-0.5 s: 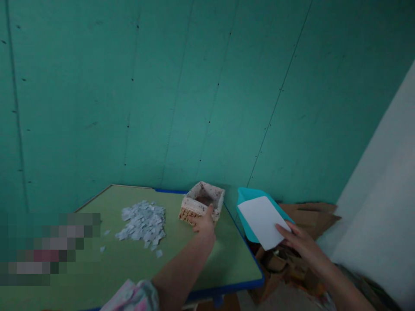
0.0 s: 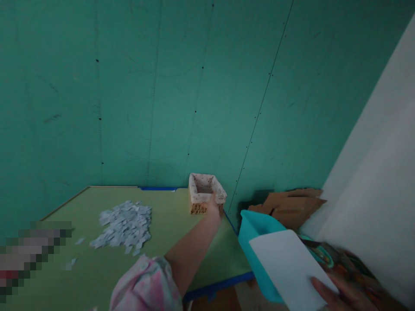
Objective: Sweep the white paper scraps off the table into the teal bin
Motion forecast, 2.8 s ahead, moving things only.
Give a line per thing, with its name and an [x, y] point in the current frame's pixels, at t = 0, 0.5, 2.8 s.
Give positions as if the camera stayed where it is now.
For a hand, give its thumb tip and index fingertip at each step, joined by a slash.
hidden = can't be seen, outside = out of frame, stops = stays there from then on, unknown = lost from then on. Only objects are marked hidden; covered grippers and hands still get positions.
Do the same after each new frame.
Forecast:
wicker basket with cloth lining: [199, 196] [207, 192] [207, 192]

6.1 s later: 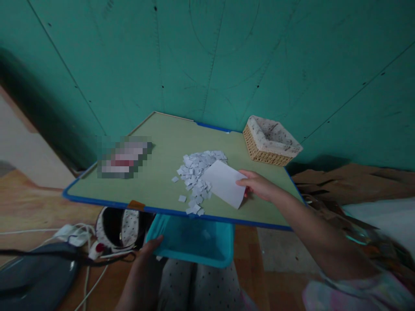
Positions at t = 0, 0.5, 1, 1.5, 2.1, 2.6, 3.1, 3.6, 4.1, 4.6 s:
white card sheet: [225, 183] [217, 193] [212, 202] [217, 194] [189, 176] [231, 166] [220, 187] [224, 179] [212, 181] [203, 190]
teal plastic bin: [191, 240] [191, 240] [191, 240] [190, 240] [191, 243] [193, 242] [191, 243] [192, 244] [191, 241] [187, 248]
pile of white paper scraps: [198, 173] [199, 171] [202, 165] [202, 165] [202, 165] [202, 165] [205, 172] [201, 180] [199, 183] [203, 175]
left hand: [163, 235]/[162, 232] [162, 231]/[164, 228] [160, 233]/[160, 229] [161, 233]/[165, 226] [159, 236]/[163, 231] [163, 234]/[168, 226] [161, 233]/[165, 226] [160, 234]/[164, 226] [159, 224]/[161, 217] [151, 230]/[157, 224]
right hand: [236, 184]/[232, 180] [230, 191]/[226, 187] [228, 204]/[226, 203] [236, 197]/[234, 198] [213, 174]/[198, 174] [246, 173]/[241, 170] [236, 185]/[230, 182] [236, 181]/[232, 178] [225, 181]/[221, 177] [216, 188]/[211, 185]

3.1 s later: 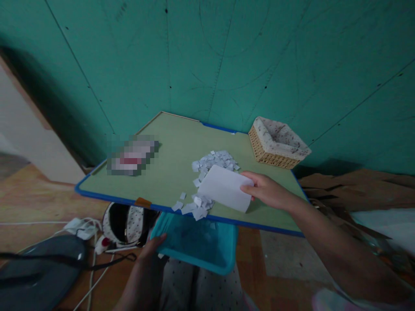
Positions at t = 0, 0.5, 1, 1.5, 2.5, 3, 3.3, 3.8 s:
white card sheet: [226, 188] [229, 180] [217, 182] [208, 190] [193, 224] [205, 182] [198, 193] [205, 195]
pile of white paper scraps: [211, 173] [207, 180] [205, 184] [209, 175] [216, 164] stops
left hand: [166, 231]/[170, 225] [165, 231]/[169, 224] [164, 222]/[166, 215] [157, 227]/[162, 222] [156, 223]/[161, 218] [156, 224]/[160, 220] stops
right hand: [242, 187]/[236, 183] [242, 182]/[238, 180] [230, 182]/[226, 178] [222, 189]/[217, 186] [217, 221]/[210, 219] [220, 182]/[215, 179] [214, 190]/[209, 188] [228, 195]/[222, 192]

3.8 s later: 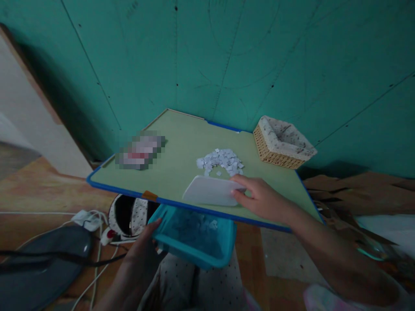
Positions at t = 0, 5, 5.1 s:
white card sheet: [211, 191] [257, 222] [256, 227]
teal plastic bin: [193, 236] [217, 250] [218, 251]
pile of white paper scraps: [221, 162] [222, 188] [223, 188]
left hand: [163, 220]/[166, 215] [186, 234]/[185, 227] [190, 235]/[188, 226]
right hand: [233, 192]/[227, 188] [273, 224]/[265, 218] [271, 230]/[265, 227]

